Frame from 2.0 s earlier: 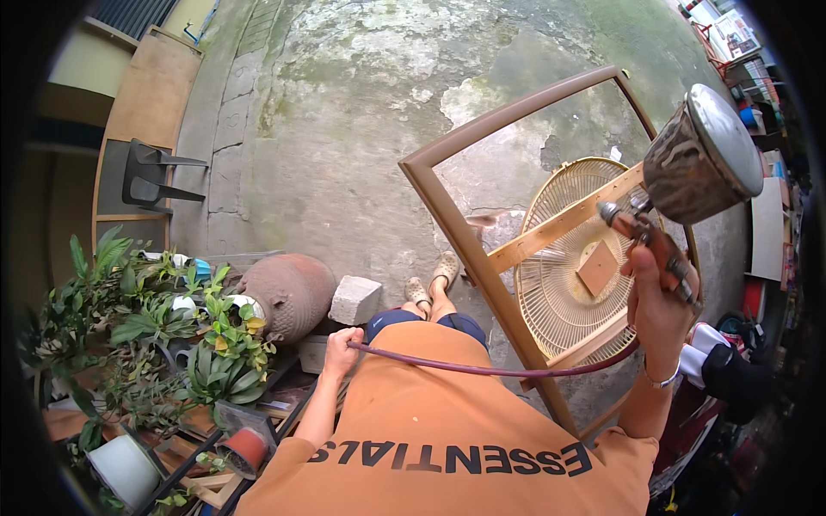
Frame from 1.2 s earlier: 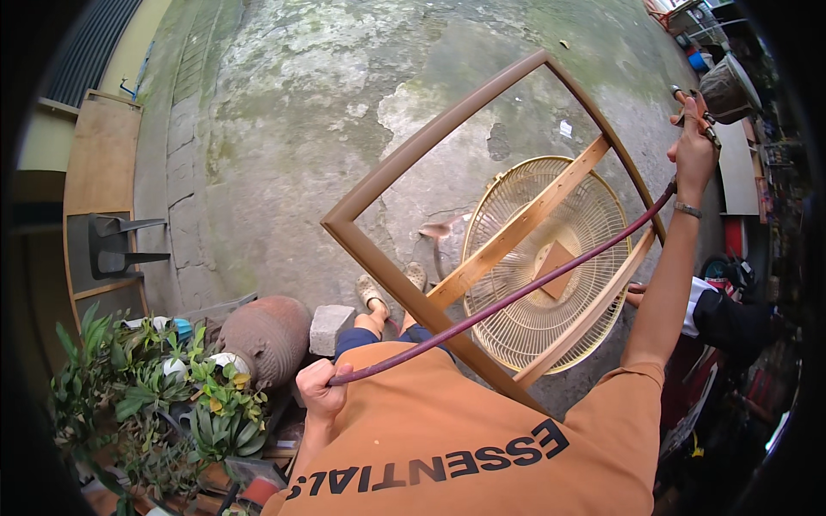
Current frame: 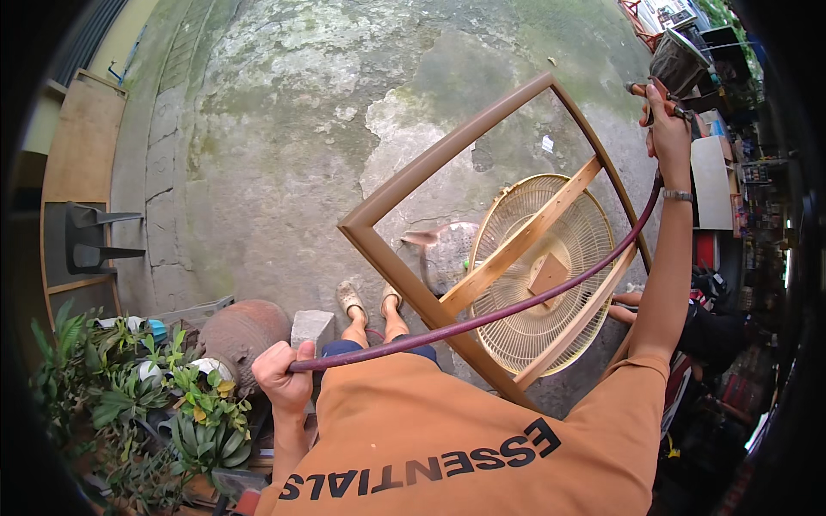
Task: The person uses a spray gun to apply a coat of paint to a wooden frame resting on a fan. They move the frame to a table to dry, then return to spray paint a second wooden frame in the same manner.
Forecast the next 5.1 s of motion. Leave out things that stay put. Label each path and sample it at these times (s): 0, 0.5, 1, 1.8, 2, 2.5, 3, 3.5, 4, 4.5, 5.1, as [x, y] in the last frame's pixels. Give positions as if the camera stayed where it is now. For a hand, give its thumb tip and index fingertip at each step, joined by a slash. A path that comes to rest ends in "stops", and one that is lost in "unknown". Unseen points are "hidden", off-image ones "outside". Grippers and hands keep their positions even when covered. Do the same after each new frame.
paint spray gun with metal cup: [671, 80] [645, 149] [543, 310] [651, 164] [661, 145] [695, 104] [636, 155] [531, 295] [632, 175] [688, 116] [629, 127]
purple air hose: [510, 311] [408, 426] [355, 468] [477, 367] [506, 330] [538, 293] [442, 417] [382, 464] [478, 388] [538, 296] [460, 396]
left hand: [311, 342]/[295, 369] [235, 336]/[225, 362] [225, 335]/[217, 360] [277, 346]/[256, 375] [314, 348]/[288, 377] [355, 346]/[333, 374] [233, 328]/[230, 358] [216, 333]/[224, 357] [260, 353]/[250, 378] [357, 354]/[334, 383] [224, 336]/[225, 368]
right hand: [652, 88]/[636, 93] [623, 194]/[602, 216] [485, 402]/[485, 366] [625, 182]/[610, 179] [640, 151]/[627, 149] [669, 103]/[660, 111] [611, 195]/[590, 191] [495, 380]/[502, 356] [603, 202]/[591, 208] [663, 115]/[651, 112] [612, 153]/[589, 154]

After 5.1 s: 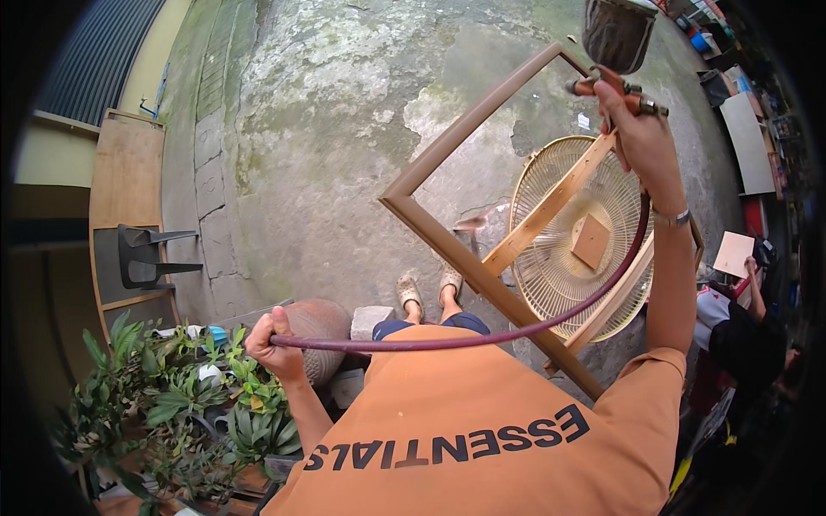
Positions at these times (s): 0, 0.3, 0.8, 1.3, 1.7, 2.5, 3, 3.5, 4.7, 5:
paint spray gun with metal cup: [614, 62] [539, 178] [626, 119] [704, 90] [771, 272] [667, 448] [669, 448] [666, 453] [779, 248] [720, 227]
purple air hose: [497, 338] [411, 417] [483, 349] [558, 265] [540, 387] [508, 457] [522, 468] [523, 469] [508, 389] [471, 386]
brown wooden frame: [465, 121] [465, 121] [465, 121] [465, 121] [465, 121] [467, 124] [438, 207] [454, 299] [436, 287] [436, 287]
fan grille turntable with wooden slats: [587, 240] [587, 240] [587, 240] [587, 240] [587, 240] [603, 264] [605, 275] [600, 261] [584, 230] [584, 230]
left hand: [277, 307]/[278, 338] [246, 299]/[257, 326] [287, 309]/[280, 335] [367, 362]/[358, 366] [396, 261]/[411, 266] [393, 175]/[407, 186] [400, 291]/[422, 276] [454, 329]/[478, 319] [363, 337]/[365, 357] [318, 314]/[316, 337]
right hand: [605, 88]/[588, 97] [521, 266]/[516, 237] [603, 150]/[594, 150] [675, 90]/[665, 91] [747, 300]/[735, 271] [635, 469]/[643, 433] [641, 470]/[646, 434] [642, 473]/[653, 438] [748, 266]/[736, 255] [684, 259]/[669, 255]

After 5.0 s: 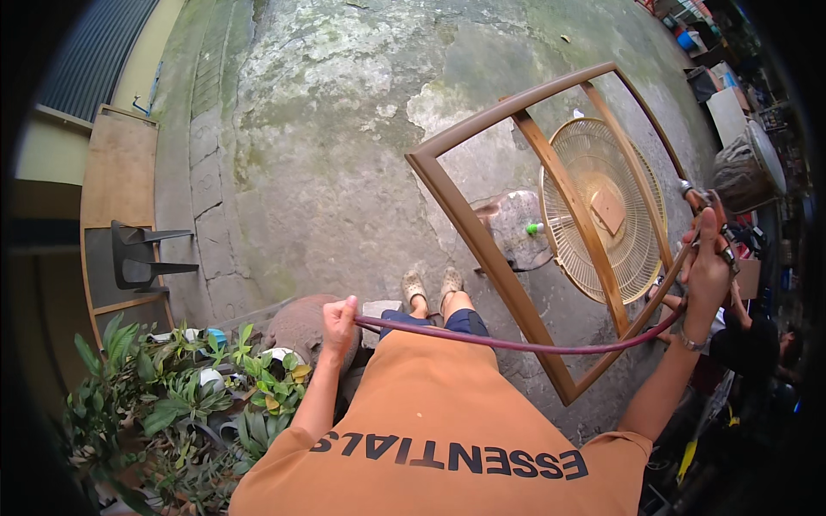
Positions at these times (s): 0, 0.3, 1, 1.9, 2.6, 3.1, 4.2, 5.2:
paint spray gun with metal cup: [729, 190] [642, 194] [662, 118] [707, 92] [707, 68] [677, 52] [674, 127] [783, 317]
purple air hose: [536, 348] [461, 375] [548, 275] [603, 186] [608, 188] [603, 205] [573, 281] [583, 397]
left hand: [351, 297]/[347, 323] [290, 274]/[293, 304] [333, 265]/[322, 292] [480, 228]/[441, 241] [505, 246]/[472, 250] [423, 224]/[392, 252] [367, 258]/[345, 278] [390, 105]/[400, 124]
right hand: [705, 216]/[690, 217] [620, 245]/[600, 240] [643, 138]/[633, 142] [685, 89]/[679, 98] [687, 66]/[684, 74] [666, 60]/[657, 69] [656, 146]/[644, 151] [777, 348]/[773, 320]

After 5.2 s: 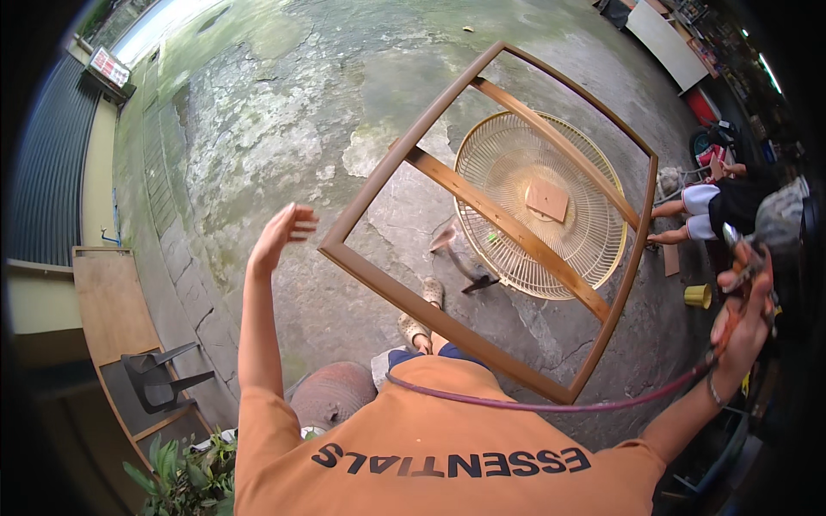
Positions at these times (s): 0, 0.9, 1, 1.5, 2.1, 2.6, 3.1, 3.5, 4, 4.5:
paint spray gun with metal cup: [768, 241] [725, 417] [723, 412] [714, 409] [722, 406] [732, 402] [762, 206] [690, 92] [643, 179] [446, 262]
purple air hose: [555, 408] [570, 470] [574, 468] [582, 459] [583, 446] [575, 466] [529, 402] [485, 397] [469, 419] [430, 433]
brown wooden frame: [432, 317] [478, 356] [489, 364] [556, 353] [643, 304] [653, 290] [382, 173] stops
fan grille turntable with wooden slats: [543, 203] [548, 204] [545, 207] [535, 212] [538, 215] [535, 219] [535, 211] stops
left hand: [293, 202]/[312, 211] [386, 149]/[396, 166] [378, 174]/[390, 190] [387, 289]/[400, 291] [506, 358]/[508, 347] [533, 392]/[521, 371] [409, 387]/[421, 403] [365, 380]/[368, 397] [350, 371]/[349, 390] [335, 367]/[336, 388]
right hand: [769, 283]/[758, 247] [703, 442]/[703, 416] [699, 439]/[699, 412] [697, 426]/[696, 404] [705, 417]/[708, 394] [718, 431]/[724, 382] [787, 241]/[749, 189] [708, 149]/[674, 156] [634, 251]/[616, 233] [434, 371]/[446, 326]

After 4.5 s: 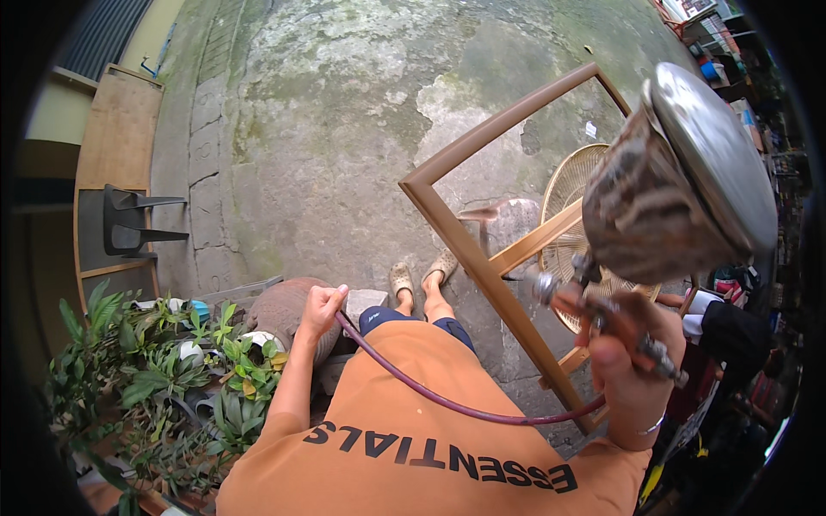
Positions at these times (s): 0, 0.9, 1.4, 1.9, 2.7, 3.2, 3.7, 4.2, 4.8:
paint spray gun with metal cup: [645, 245] [724, 102] [706, 145] [724, 142] [658, 352] [660, 442] [654, 458] [647, 474] [644, 483]
purple air hose: [452, 405] [591, 249] [572, 318] [564, 265] [482, 396] [489, 436] [511, 474] [517, 492] [513, 487]
brown wooden frame: [490, 129] [490, 129] [490, 129] [490, 129] [490, 129] [487, 117] [465, 151] [460, 252] [497, 316]
fan grille turntable with wooden slats: [572, 213] [572, 213] [572, 213] [572, 213] [572, 213] [639, 269] [633, 291] [624, 307] [614, 271]
left hand: [344, 287]/[331, 309] [391, 300]/[370, 327] [334, 273]/[324, 306] [351, 292]/[337, 321] [347, 225]/[357, 243] [395, 159]/[414, 164] [390, 242]/[400, 236] [437, 362]/[446, 354] [500, 362]/[513, 359]
right hand: [594, 346]/[589, 303] [702, 99]/[693, 103] [695, 160]/[675, 174] [701, 137]/[689, 140] [616, 412]/[600, 369] [629, 481]/[609, 437] [623, 488]/[619, 445] [622, 497]/[626, 458] [622, 504]/[629, 468]

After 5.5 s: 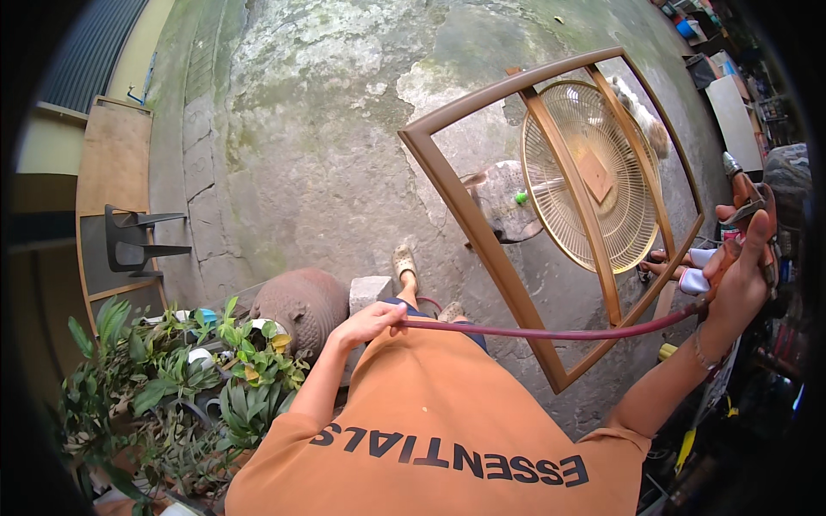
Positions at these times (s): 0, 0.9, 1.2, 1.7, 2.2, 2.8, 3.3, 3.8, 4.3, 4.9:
paint spray gun with metal cup: [768, 200] [639, 178] [708, 138] [597, 143] [723, 148] [664, 146] [697, 114] [737, 106] [710, 100] [697, 84]
purple air hose: [555, 334] [444, 335] [492, 304] [428, 328] [477, 311] [479, 317] [568, 239] [621, 170] [622, 191] [593, 208]
left hand: [404, 307]/[404, 331] [346, 248]/[333, 274] [355, 249]/[339, 274] [344, 254]/[331, 278] [347, 256]/[332, 279] [344, 249]/[326, 273] [362, 253]/[334, 277] [449, 239]/[409, 258] [401, 206]/[356, 233] [332, 201]/[323, 249]
right hand: [758, 216]/[740, 195] [611, 249]/[595, 230] [681, 160]/[672, 161] [544, 235]/[560, 209] [693, 168]/[685, 163] [641, 184]/[624, 181] [678, 124]/[667, 130] [717, 94]/[708, 96] [696, 100]/[683, 106] [685, 75]/[672, 95]

